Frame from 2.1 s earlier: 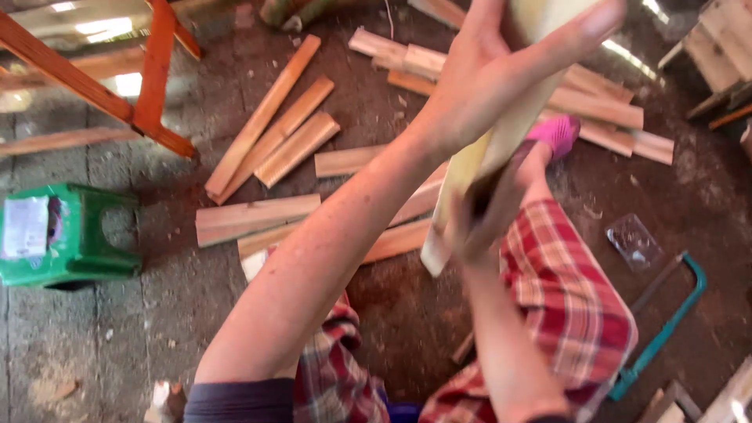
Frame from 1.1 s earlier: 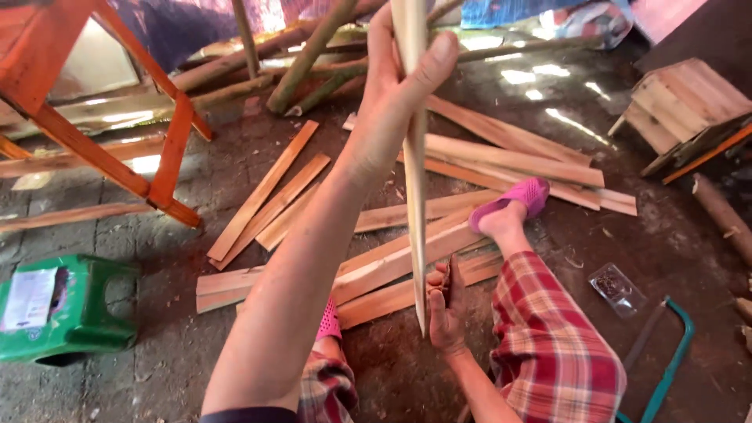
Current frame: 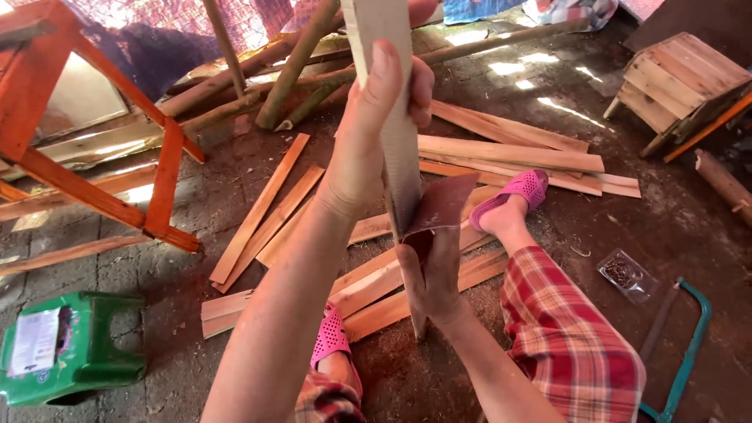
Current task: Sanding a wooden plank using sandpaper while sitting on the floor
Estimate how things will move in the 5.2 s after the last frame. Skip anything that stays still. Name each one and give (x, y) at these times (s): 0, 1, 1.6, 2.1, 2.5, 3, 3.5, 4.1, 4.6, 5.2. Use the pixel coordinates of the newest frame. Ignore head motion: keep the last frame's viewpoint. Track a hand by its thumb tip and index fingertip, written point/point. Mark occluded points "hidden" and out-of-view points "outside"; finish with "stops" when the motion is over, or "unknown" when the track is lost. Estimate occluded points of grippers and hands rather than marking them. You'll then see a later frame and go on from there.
long pale wooden plank: (399, 141) (386, 151) (287, 188) (206, 262) (241, 303) (287, 304) (304, 313) (311, 320) (315, 315) (307, 320)
folded brown sandpaper: (435, 209) (384, 248) (435, 302) (443, 306) (420, 296) (422, 294) (392, 304) (417, 300) (363, 322) (387, 308)
left hand: (382, 59)/(428, 18) (354, 111)/(400, 97) (307, 189)/(313, 180) (230, 250)/(240, 234) (276, 277)/(265, 272) (309, 296)/(286, 276) (308, 316)/(290, 296) (315, 322)/(297, 301) (316, 323)/(300, 304) (310, 325)/(294, 307)
right hand: (399, 247)/(418, 204) (375, 273)/(381, 246) (445, 287)/(439, 287) (445, 301)/(447, 294) (414, 318)/(417, 301) (424, 307)/(423, 323) (407, 337)/(393, 306) (429, 335)/(416, 304) (395, 340)/(379, 316) (411, 345)/(399, 313)

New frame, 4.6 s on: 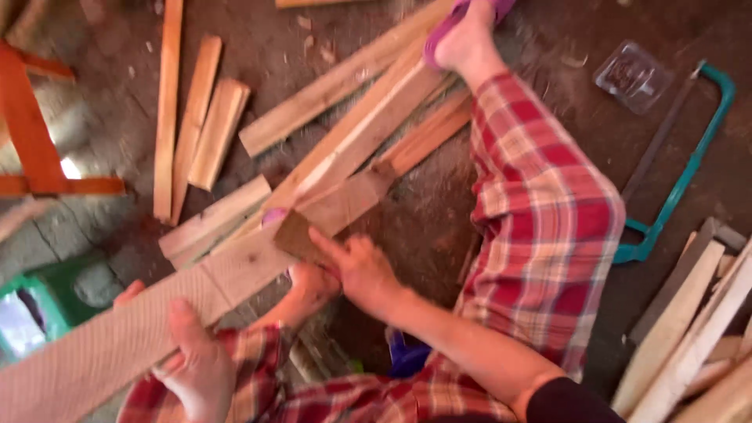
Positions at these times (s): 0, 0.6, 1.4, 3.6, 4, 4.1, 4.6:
long pale wooden plank: (176, 294) (168, 303) (159, 307) (207, 228) (202, 204) (192, 195) (168, 195)
folded brown sandpaper: (300, 237) (333, 206) (303, 233) (371, 171) (372, 167) (370, 160) (371, 159)
left hand: (179, 307)/(147, 289) (171, 311)/(142, 294) (169, 313)/(136, 296) (200, 253)/(135, 214) (132, 215)/(114, 175) (139, 209)/(119, 173) (152, 209)/(126, 166)
right hand: (346, 245)/(318, 224) (372, 239)/(348, 207) (348, 253)/(330, 223) (392, 219)/(382, 172) (390, 208)/(384, 167) (390, 204)/(383, 162) (386, 200)/(382, 158)

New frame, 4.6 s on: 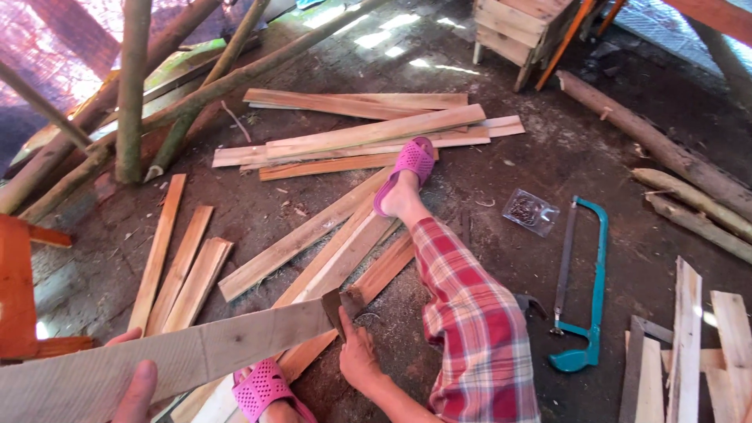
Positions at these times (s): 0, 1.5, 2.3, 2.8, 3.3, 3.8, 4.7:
long pale wooden plank: (165, 358) (110, 389) (95, 391) (110, 395) (122, 392) (142, 419) outside
folded brown sandpaper: (334, 310) (335, 308) (329, 308) (299, 331) (321, 312) (259, 350) (331, 305)
left hand: (150, 372)/(134, 337) (146, 376)/(156, 345) (129, 372)/(142, 341) (162, 364)/(155, 337) (155, 380)/(140, 353) (190, 400)/(159, 372) outside/(203, 421)
right hand: (348, 346)/(343, 308) (343, 349)/(344, 308) (337, 347)/(337, 309) (345, 345)/(332, 313) (340, 346)/(324, 322) (297, 365)/(278, 329) (336, 317)/(318, 299)

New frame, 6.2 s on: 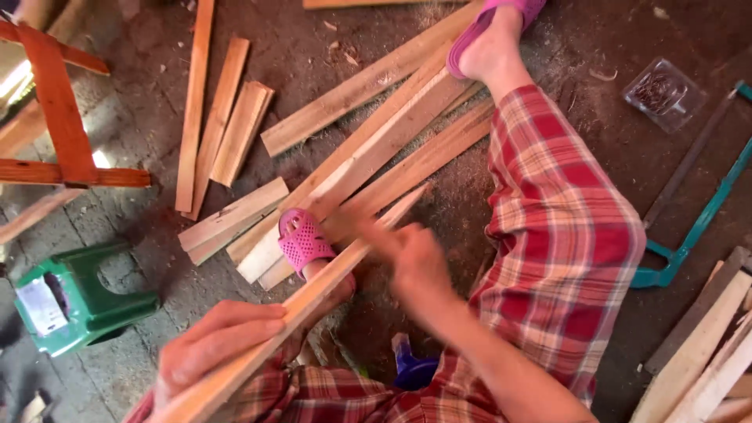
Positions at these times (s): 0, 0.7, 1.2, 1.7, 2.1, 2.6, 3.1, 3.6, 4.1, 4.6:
long pale wooden plank: (276, 329) (164, 376) (170, 382) (218, 376) (187, 383) (152, 391) (154, 377) (132, 394) (125, 409) (134, 408)
folded brown sandpaper: (343, 226) (394, 210) (385, 214) (363, 239) (368, 246) (373, 245) (337, 261) (278, 281) (224, 357) (253, 340)
left hand: (275, 386)/(284, 337) (208, 368)/(196, 351) outside outside outside outside (92, 403)/outside outside/(18, 399) outside/(38, 401) outside/(35, 409)
right hand: (382, 248)/(378, 246) (408, 242)/(401, 210) (396, 248)/(389, 210) (399, 273)/(369, 237) (394, 280)/(360, 237) (397, 278)/(366, 239) (360, 303)/(329, 256) (332, 298)/(296, 262) (260, 328)/(273, 356) (305, 335)/(265, 311)

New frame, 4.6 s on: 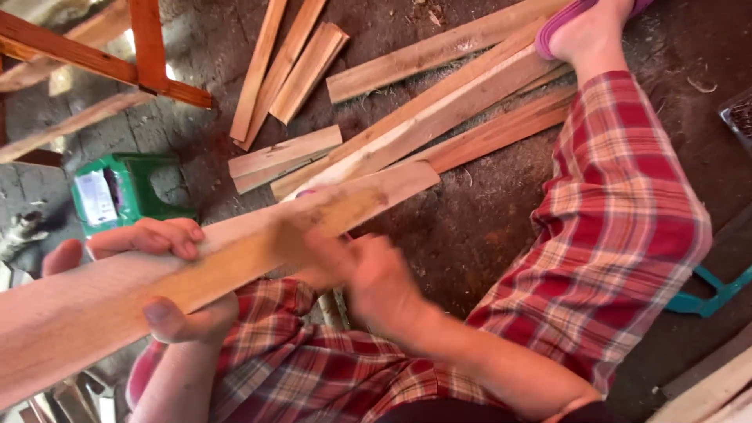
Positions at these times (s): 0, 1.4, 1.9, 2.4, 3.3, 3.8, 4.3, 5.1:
long pale wooden plank: (194, 270) hidden hidden hidden (230, 199) (366, 181) (234, 203) (156, 132)
folded brown sandpaper: (300, 249) (430, 159) (449, 159) (455, 167) (360, 158) (274, 196) (295, 179) (284, 146)
right hand: (348, 259)/(320, 222) (448, 204)/(442, 167) (462, 205)/(460, 166) (461, 210)/(463, 172) (371, 202)/(366, 144) (295, 186)/(300, 194) (311, 161)/(300, 156) (330, 169)/(294, 115)

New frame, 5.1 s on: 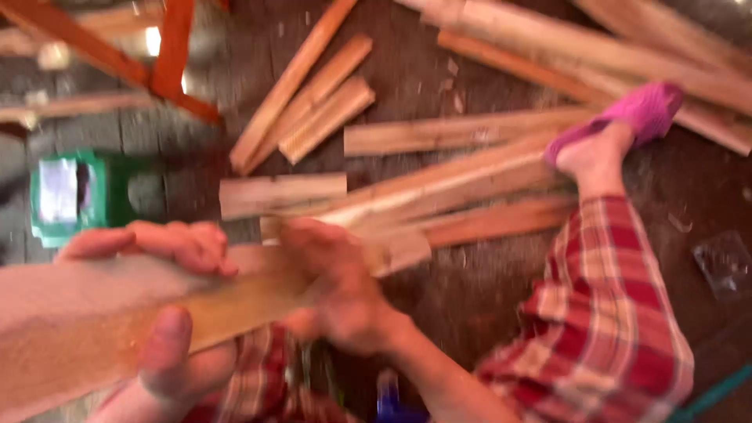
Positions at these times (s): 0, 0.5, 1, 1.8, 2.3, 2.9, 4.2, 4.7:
long pale wooden plank: (176, 300) outside hidden hidden outside (149, 282) (137, 233) (123, 291)
folded brown sandpaper: (288, 253) (415, 200) (301, 271) (358, 270) (389, 269) hidden (390, 274) (428, 267)
left hand: (166, 317)/(117, 238) outside unknown
right hand: (327, 279)/(307, 228) (394, 219)/(411, 186) (311, 254)/(318, 242) (334, 282)/(344, 282) (427, 245)/(402, 225) (461, 247)/(455, 251) (445, 234)/(402, 138) (433, 220)/(431, 224)

